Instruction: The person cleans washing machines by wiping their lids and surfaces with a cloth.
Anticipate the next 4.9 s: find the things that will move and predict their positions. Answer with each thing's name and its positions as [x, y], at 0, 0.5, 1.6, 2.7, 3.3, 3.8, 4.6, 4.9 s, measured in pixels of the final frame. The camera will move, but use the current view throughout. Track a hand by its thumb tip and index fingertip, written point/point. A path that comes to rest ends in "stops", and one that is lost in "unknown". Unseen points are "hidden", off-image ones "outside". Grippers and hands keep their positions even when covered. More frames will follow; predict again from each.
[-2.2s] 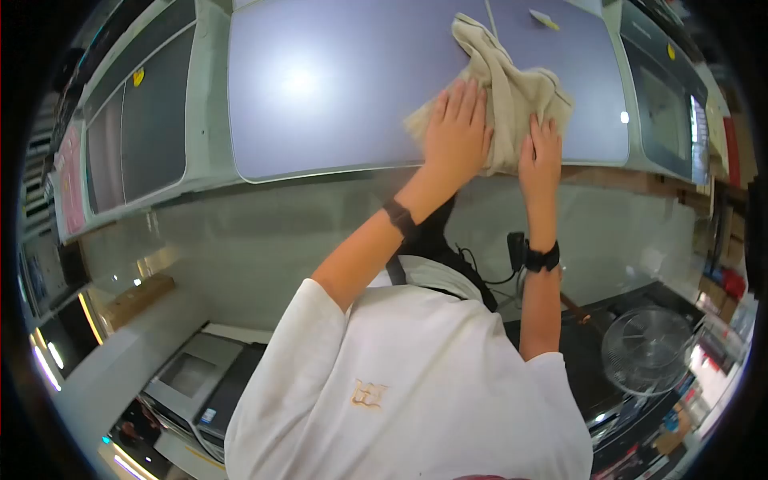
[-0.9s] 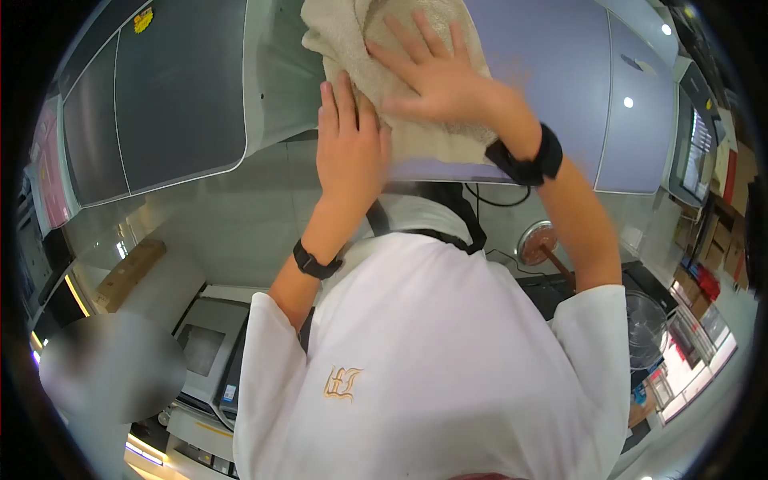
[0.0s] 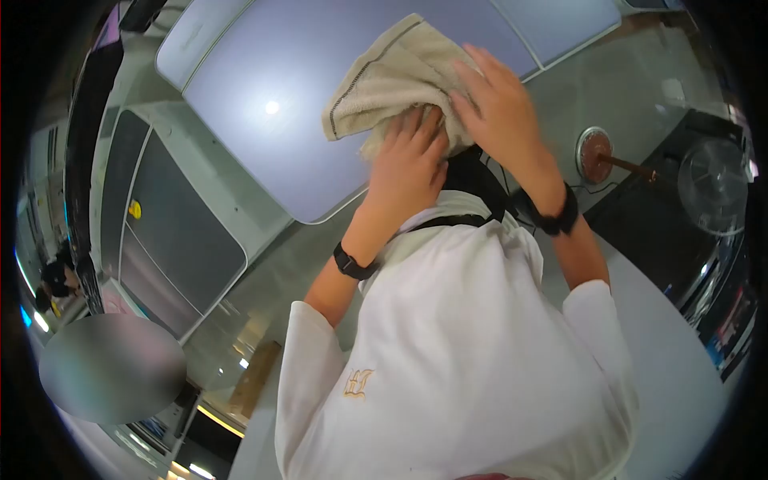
beige cloth: [406, 84] [514, 48] outside outside outside outside outside outside
left hand: [440, 163]/[444, 133] [501, 122]/[504, 74] [628, 19]/outside [648, 9]/outside [635, 3]/outside outside [654, 20]/outside [651, 3]/outside
right hand: [457, 93]/[454, 66] [556, 42]/[556, 17] unknown

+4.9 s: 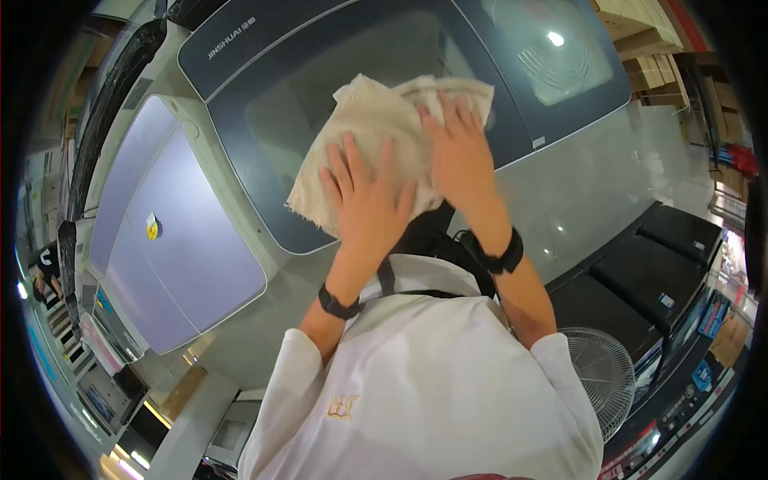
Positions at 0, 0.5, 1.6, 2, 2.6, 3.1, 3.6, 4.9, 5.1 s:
beige cloth: [386, 134] [429, 133] [516, 114] [528, 103] [559, 98] [552, 92] [650, 119] [718, 279] [720, 302]
left hand: [408, 188]/[390, 139] [449, 194]/[446, 144] [512, 186]/[537, 143] [518, 170]/[542, 129] [540, 153]/[550, 107] [535, 134]/[537, 101] [632, 146]/[631, 121] [713, 269]/[717, 266] [717, 290]/[721, 291]
right hand: [438, 138]/[424, 110] [462, 139]/[461, 109] [543, 124]/[547, 101] [558, 104]/[558, 82] [573, 102]/[574, 89] [569, 100]/[576, 86] [665, 139]/[665, 124] [718, 287]/[720, 288] [717, 309]/[719, 314]

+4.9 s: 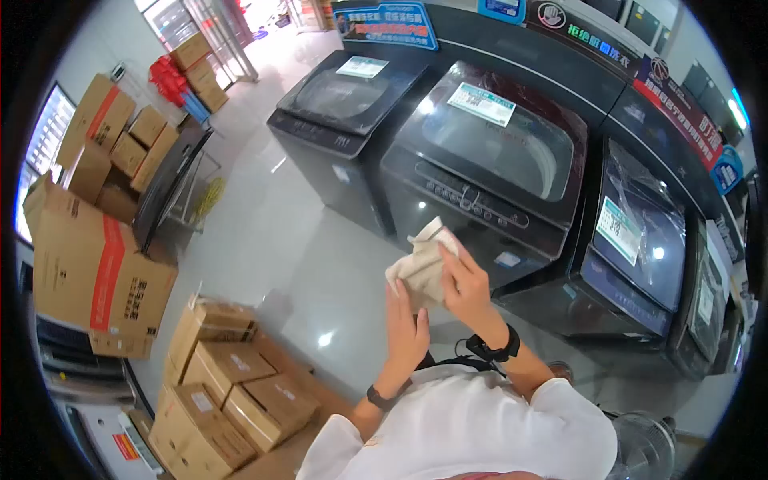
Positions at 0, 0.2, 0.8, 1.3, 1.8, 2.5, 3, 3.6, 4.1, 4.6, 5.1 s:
beige cloth: [424, 264] [452, 177] [509, 172] [514, 171] [514, 175] [520, 178] [522, 179] [494, 173] [489, 143] [514, 157] [543, 170]
left hand: [423, 310]/[398, 281] [439, 222]/[419, 186] [497, 208]/[495, 181] [495, 185]/[502, 163] [481, 194]/[490, 173] [495, 198]/[506, 176] [504, 196]/[506, 167] [477, 175]/[474, 150] [478, 135]/[472, 114] [502, 155]/[497, 135] [532, 162]/[525, 148]
right hand: [449, 268]/[440, 245] [484, 189]/[486, 161] [514, 196]/[525, 177] [524, 186]/[528, 170] [533, 188]/[533, 169] [538, 193]/[550, 185] [540, 183]/[540, 182] [499, 164]/[499, 159] [499, 127]/[501, 126] [542, 154]/[544, 153] [569, 160]/[573, 155]

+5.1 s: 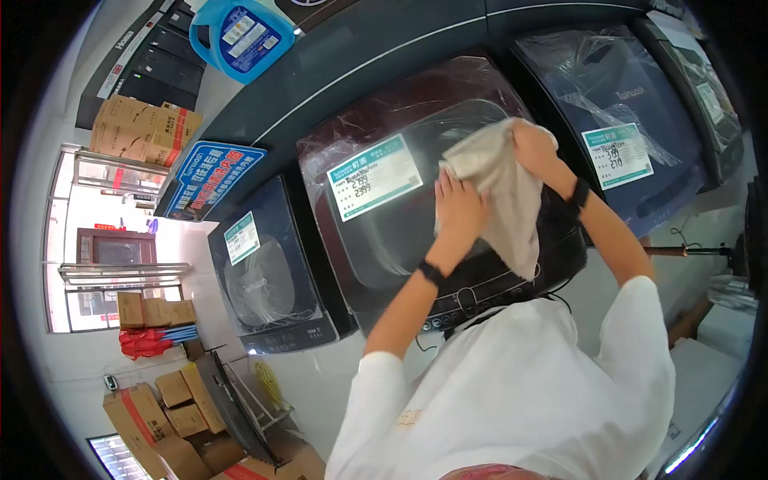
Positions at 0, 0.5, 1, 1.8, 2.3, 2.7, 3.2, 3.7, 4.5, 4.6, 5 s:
beige cloth: [502, 186] [502, 166] [474, 139] [352, 159] [394, 256] [388, 272] [444, 272] [555, 230] [450, 290] [440, 294] [360, 332]
left hand: [485, 193]/[462, 181] [470, 167]/[450, 151] [434, 133]/[417, 113] [333, 169]/[313, 163] [377, 280]/[351, 267] [376, 285]/[354, 270] [426, 277]/[397, 252] [551, 240]/[536, 202] [441, 324]/[413, 318] [438, 336]/[409, 331] [377, 359]/[348, 353]
right hand: [514, 136]/[513, 125] [508, 114]/[506, 105] [484, 98]/[480, 87] [350, 145]/[350, 142] [393, 240]/[392, 232] [396, 271]/[389, 262] [459, 262]/[452, 247] [566, 205]/[569, 202] [470, 287]/[468, 283] [462, 288]/[460, 284] [370, 321]/[368, 317]

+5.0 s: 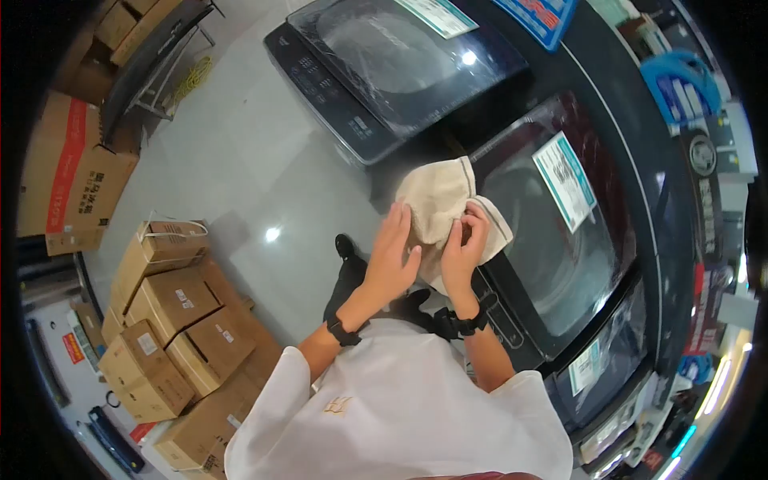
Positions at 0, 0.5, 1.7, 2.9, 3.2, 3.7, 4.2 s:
beige cloth: [442, 214] [346, 100] [364, 39] [354, 74] [375, 115] [476, 191] [491, 221]
left hand: [416, 248]/[406, 206] [339, 124]/[330, 92] [356, 33]/[373, 15] [344, 71]/[366, 66] [369, 100]/[388, 99] [433, 190]/[460, 184] [478, 219]/[493, 206]
right hand: [457, 221]/[461, 218] [364, 103]/[368, 99] [384, 47]/[394, 37] [358, 89]/[375, 80] [386, 131]/[406, 122] [456, 203]/[474, 204] [493, 239]/[509, 239]

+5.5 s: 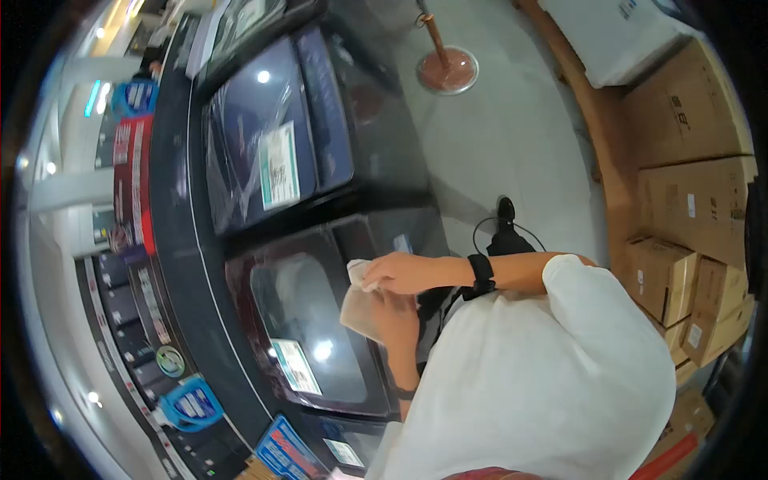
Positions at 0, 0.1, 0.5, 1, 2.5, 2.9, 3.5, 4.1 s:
beige cloth: [362, 302] [384, 269] [511, 111] [547, 12] hidden hidden hidden outside
left hand: [412, 291]/[388, 275] [427, 265]/[400, 246] [450, 150]/[450, 144] [532, 27]/[527, 22] unknown
right hand: [379, 282]/[368, 288] [397, 246]/[385, 252] [487, 111]/[469, 107] [563, 10]/[556, 4] outside unknown

